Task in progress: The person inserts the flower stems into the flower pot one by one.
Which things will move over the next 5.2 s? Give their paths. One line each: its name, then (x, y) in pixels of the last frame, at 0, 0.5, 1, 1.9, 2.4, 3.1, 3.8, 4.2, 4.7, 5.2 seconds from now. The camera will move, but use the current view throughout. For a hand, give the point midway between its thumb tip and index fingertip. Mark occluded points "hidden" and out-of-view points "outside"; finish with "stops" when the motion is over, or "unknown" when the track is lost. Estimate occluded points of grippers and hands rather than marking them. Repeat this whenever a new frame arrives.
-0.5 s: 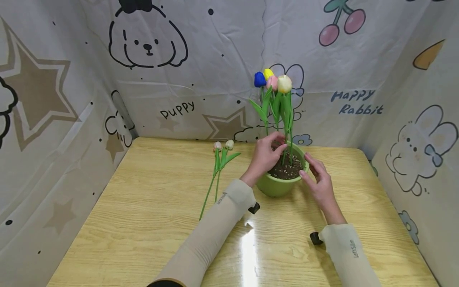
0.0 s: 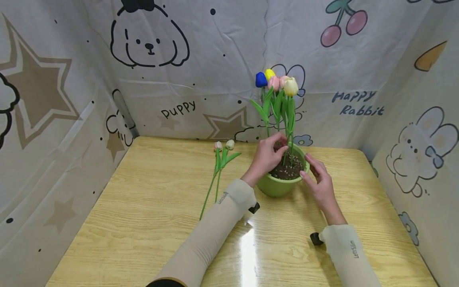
left hand: (286, 145) (286, 146) (287, 146) (280, 141) (245, 138) (210, 163) (210, 179) (213, 183) stops

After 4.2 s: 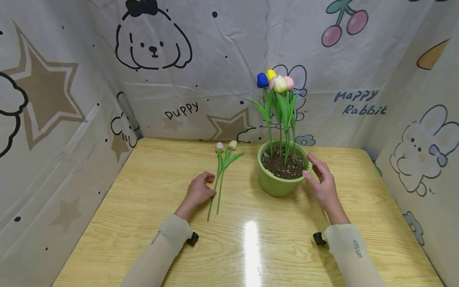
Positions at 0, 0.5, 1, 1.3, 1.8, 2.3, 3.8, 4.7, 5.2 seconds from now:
pale pink tulip: (217, 175) (215, 174) (216, 174) (215, 174) (214, 173) (215, 174) (221, 138) (248, 115) (264, 112)
left hand: (216, 183) (214, 182) (215, 183) (214, 181) (212, 179) (213, 179) (225, 155) (251, 131) (264, 129)

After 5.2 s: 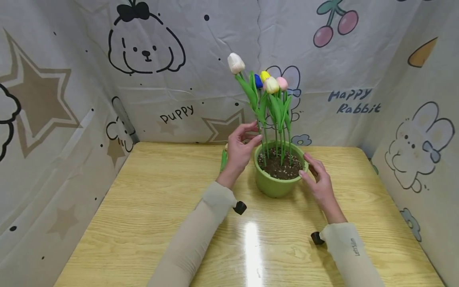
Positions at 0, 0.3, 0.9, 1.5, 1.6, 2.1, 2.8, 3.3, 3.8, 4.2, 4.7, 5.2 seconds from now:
pale pink tulip: (257, 113) (264, 114) (266, 117) (268, 121) (268, 121) (269, 124) (276, 128) (274, 124) (271, 126) (273, 129) stops
left hand: (259, 130) (265, 132) (266, 135) (267, 139) (268, 140) (268, 145) (270, 151) (271, 147) (269, 144) (269, 147) (269, 149) (269, 151)

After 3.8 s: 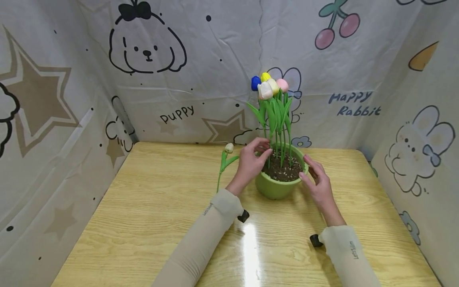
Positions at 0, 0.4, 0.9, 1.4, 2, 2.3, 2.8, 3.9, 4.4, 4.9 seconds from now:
pale pink tulip: (272, 128) (273, 130) (275, 132) (275, 133) (275, 134) (275, 133) (270, 129) (262, 129) stops
left hand: (270, 146) (269, 148) (270, 150) (269, 152) (269, 153) (269, 153) (268, 150) (232, 151) (216, 168) (216, 175)

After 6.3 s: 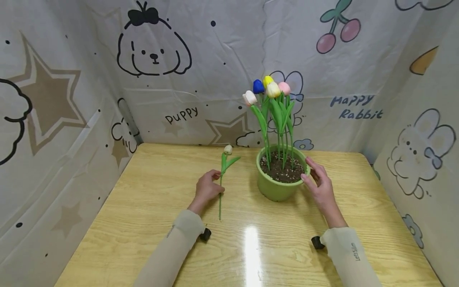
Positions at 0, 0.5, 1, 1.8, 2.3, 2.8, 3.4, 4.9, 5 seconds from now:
white tulip: (222, 175) (226, 177) (228, 178) (226, 174) (221, 162) (219, 153) (224, 143) (268, 122) (269, 122)
left hand: (223, 181) (223, 181) (225, 183) (225, 180) (221, 172) (219, 165) (223, 155) (262, 139) (264, 139)

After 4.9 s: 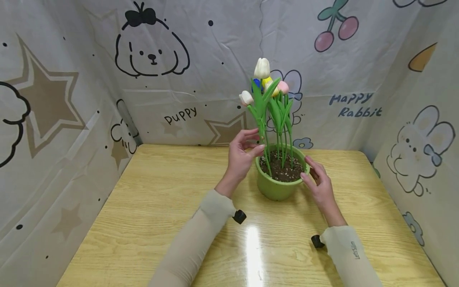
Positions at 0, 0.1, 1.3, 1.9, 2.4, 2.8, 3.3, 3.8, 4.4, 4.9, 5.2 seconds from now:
white tulip: (263, 121) (264, 121) (289, 126) (289, 131) (292, 135) (292, 136) (297, 139) stops
left hand: (260, 138) (263, 138) (283, 143) (283, 147) (285, 151) (285, 153) (286, 155) (287, 158) stops

